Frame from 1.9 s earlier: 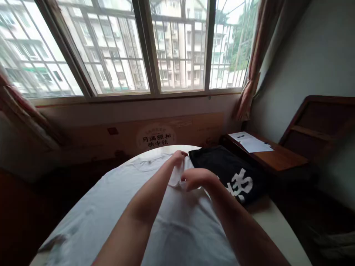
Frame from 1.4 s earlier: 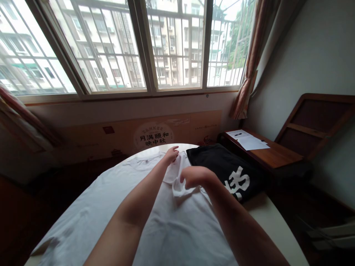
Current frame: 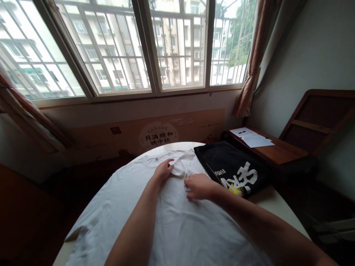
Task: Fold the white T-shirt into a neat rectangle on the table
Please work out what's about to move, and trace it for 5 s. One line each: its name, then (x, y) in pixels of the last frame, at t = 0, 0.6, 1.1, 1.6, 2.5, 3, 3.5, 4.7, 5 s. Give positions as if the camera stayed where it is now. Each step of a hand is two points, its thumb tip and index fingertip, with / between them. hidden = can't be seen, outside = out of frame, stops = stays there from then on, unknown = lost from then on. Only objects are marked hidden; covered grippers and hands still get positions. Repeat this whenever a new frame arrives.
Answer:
white T-shirt: (163, 211) (162, 209) (164, 209) (163, 212) (167, 217) (167, 214) (154, 204) stops
left hand: (173, 167)/(174, 161) (170, 168)/(172, 164) (170, 168)/(169, 163) (170, 167)/(168, 161) (187, 190)/(184, 189) (189, 194)/(181, 195) (201, 183)/(198, 182) (188, 170)/(186, 164) (177, 166)/(175, 161)
right hand: (189, 196)/(188, 188) (199, 190)/(192, 191) (210, 184)/(202, 179) (195, 193)/(192, 193) (193, 166)/(186, 165) (180, 164)/(181, 156) (189, 152)/(188, 153) (188, 167)/(187, 157) (188, 178)/(188, 167)

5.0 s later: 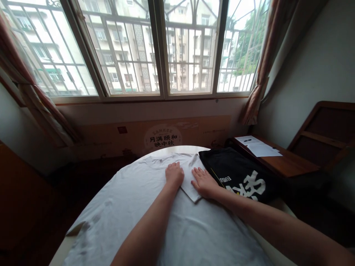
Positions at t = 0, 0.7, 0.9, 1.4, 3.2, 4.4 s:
white T-shirt: (155, 203) (172, 212) (174, 216) (172, 219) (151, 230) (149, 235)
left hand: (181, 168)/(179, 163) (174, 166)/(175, 163) (181, 169)/(182, 170) (182, 172)/(183, 173) (46, 218)/(57, 206) (112, 211)/(125, 190)
right hand: (192, 181)/(192, 171) (190, 167)/(191, 164) (186, 165)/(189, 159) (186, 159)/(187, 153) (191, 179)/(188, 176) (188, 182)/(185, 180)

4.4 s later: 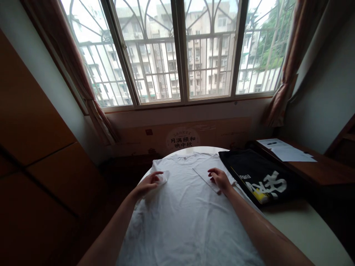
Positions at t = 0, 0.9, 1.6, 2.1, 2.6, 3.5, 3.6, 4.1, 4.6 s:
white T-shirt: (183, 207) (179, 214) (182, 210) (180, 211) (175, 213) (187, 207) (188, 208) (185, 214) (188, 218)
left hand: (159, 186)/(164, 174) (141, 199)/(143, 189) (142, 194)/(144, 186) (139, 197)/(144, 190) (139, 200)/(143, 192) (141, 199)/(147, 193) (143, 200)/(150, 195) (145, 202)/(152, 193) (144, 197)/(148, 192)
right hand: (211, 174)/(208, 172) (163, 174)/(165, 168) (176, 174)/(174, 169) (156, 164)/(155, 158) unknown

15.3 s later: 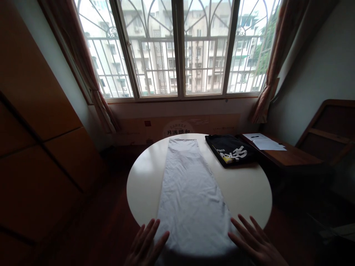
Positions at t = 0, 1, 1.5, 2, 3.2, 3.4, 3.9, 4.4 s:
white T-shirt: (190, 188) (192, 198) (193, 205) (190, 182) (184, 171) stops

